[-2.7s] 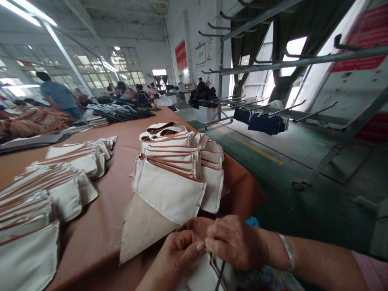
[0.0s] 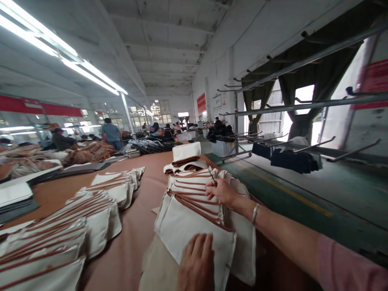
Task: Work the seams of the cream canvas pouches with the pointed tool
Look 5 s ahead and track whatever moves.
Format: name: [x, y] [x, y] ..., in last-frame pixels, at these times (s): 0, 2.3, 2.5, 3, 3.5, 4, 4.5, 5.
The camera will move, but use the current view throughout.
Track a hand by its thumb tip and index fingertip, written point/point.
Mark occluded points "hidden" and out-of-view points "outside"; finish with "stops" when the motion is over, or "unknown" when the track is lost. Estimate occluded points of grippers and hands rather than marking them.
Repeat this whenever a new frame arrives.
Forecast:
dark pointed tool: [213, 178] hidden [240, 286] outside [242, 269] [239, 260] [230, 265] outside
cream canvas pouch with brown trim: [187, 153] [191, 162] stops
cream canvas pouch with brown trim: [194, 240] hidden outside outside outside outside outside outside

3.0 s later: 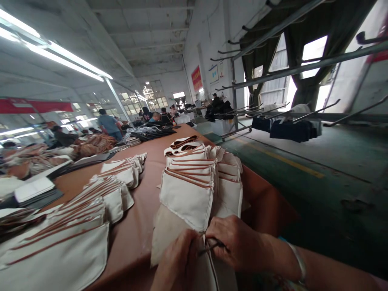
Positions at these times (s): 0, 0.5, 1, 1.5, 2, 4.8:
dark pointed tool: [209, 247] [214, 215] [212, 210] [207, 214] [222, 247] hidden
cream canvas pouch with brown trim: [212, 271] [213, 264] [217, 259] [221, 264] [216, 267] hidden
left hand: [199, 241]/[199, 254] [207, 243]/[206, 252] [205, 236]/[205, 250] [204, 237]/[207, 251] [209, 229]/[213, 253] unknown
right hand: [213, 251]/[209, 250] [214, 240]/[213, 240] [212, 234]/[212, 234] [213, 239]/[210, 237] [223, 245]/[217, 249] unknown

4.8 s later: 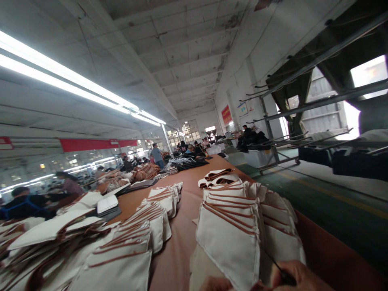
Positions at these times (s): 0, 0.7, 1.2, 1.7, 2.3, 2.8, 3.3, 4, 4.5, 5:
dark pointed tool: hidden hidden [276, 263] [273, 267] [283, 279] [288, 282] [293, 284] [280, 283] [255, 205] [244, 172]
cream canvas pouch with brown trim: hidden hidden outside outside outside outside outside outside [233, 208] [216, 170]

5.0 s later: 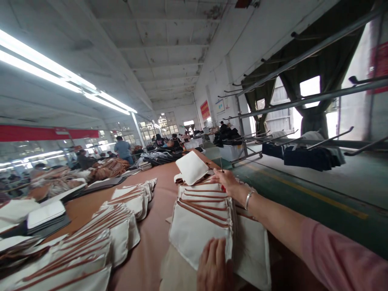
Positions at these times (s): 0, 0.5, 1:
dark pointed tool: [221, 167] [238, 206] [223, 214]
right hand: [211, 172]/[210, 174] [229, 211]/[227, 213] [216, 221]/[211, 216]

